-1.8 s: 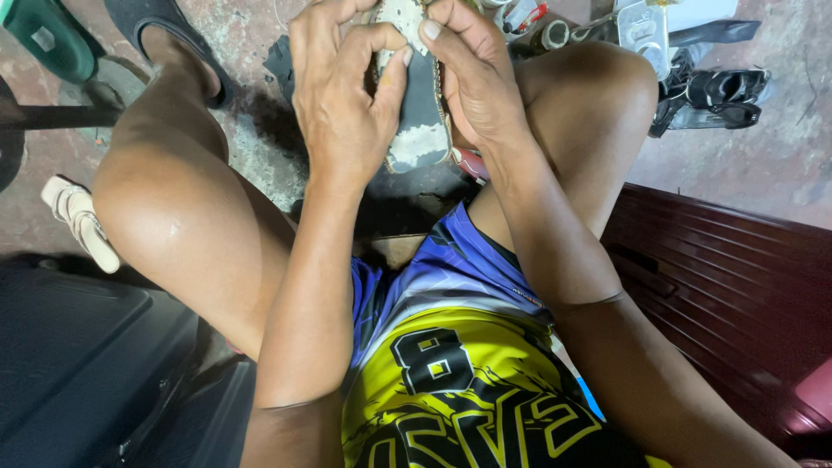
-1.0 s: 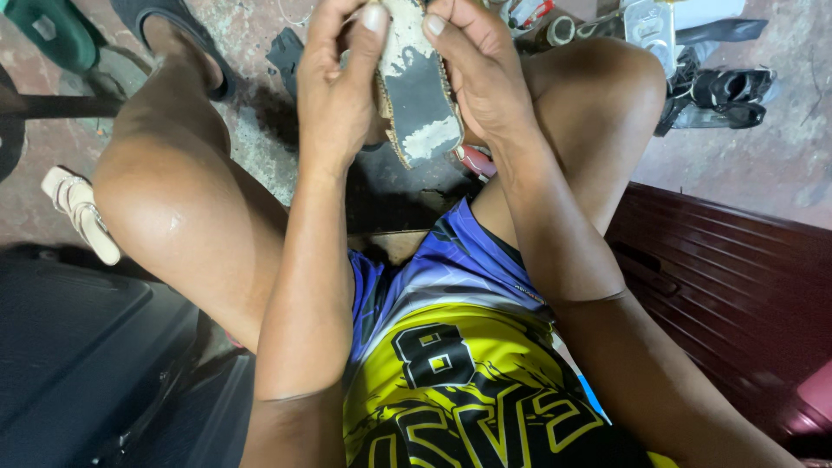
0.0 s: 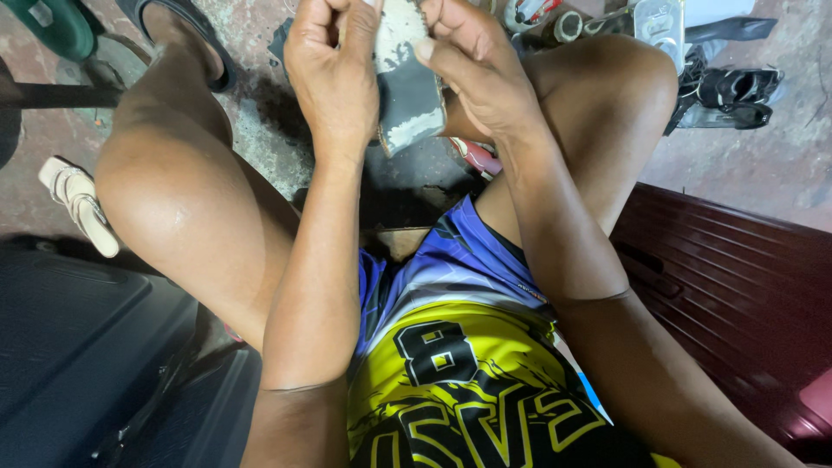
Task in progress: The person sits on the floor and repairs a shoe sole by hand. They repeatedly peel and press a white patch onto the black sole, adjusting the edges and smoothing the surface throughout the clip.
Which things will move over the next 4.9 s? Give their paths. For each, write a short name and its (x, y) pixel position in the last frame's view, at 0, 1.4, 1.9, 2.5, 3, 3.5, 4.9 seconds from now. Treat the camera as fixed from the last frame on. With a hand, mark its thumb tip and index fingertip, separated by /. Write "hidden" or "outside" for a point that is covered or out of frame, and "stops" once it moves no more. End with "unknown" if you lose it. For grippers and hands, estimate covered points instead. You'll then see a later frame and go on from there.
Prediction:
worn sandal with black and white sole: (407, 68) (415, 46) (417, 47) (421, 54) (421, 55) (422, 56) (416, 61)
left hand: outside/(368, 20) (346, 17)/(326, 7) (412, 53)/(401, 32) (417, 45)/(400, 39) (403, 40)/(387, 35) (411, 37)/(397, 30) (396, 45)/(387, 43)
right hand: (416, 51)/(408, 35) (438, 42)/outside (429, 56)/outside (431, 49)/(436, 1) (428, 49)/(430, 11) (437, 42)/(437, 8) (425, 60)/(424, 15)

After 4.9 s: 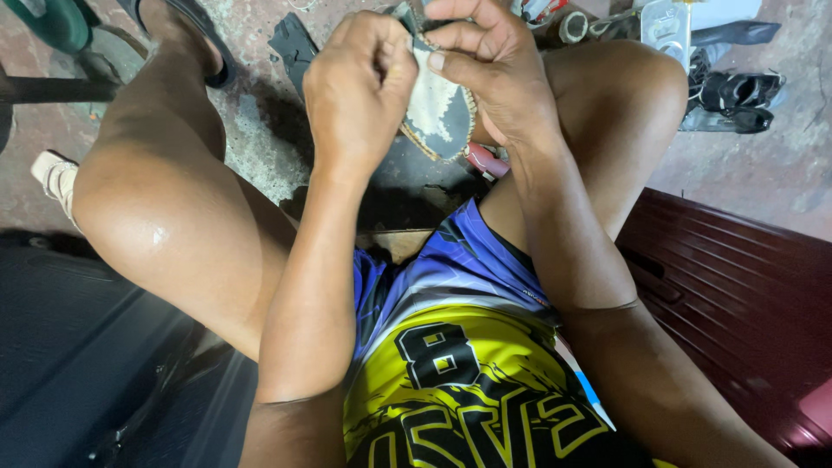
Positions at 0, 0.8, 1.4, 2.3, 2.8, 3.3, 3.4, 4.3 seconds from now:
worn sandal with black and white sole: (424, 62) (417, 39) (417, 26) (420, 16) (417, 17) (422, 61) (424, 71) (425, 72)
left hand: (404, 46)/(395, 44) (404, 28)/(392, 22) (416, 46)/(399, 17) (389, 19)/(385, 8) (410, 37)/outside (413, 38)/(400, 28) (415, 37)/(398, 37) (405, 46)/(395, 32)
right hand: (433, 61)/(433, 15) (433, 47)/(438, 3) (438, 53)/outside (434, 56)/outside (438, 44)/outside (426, 51)/(427, 16) (426, 51)/(427, 16) (427, 58)/(429, 11)

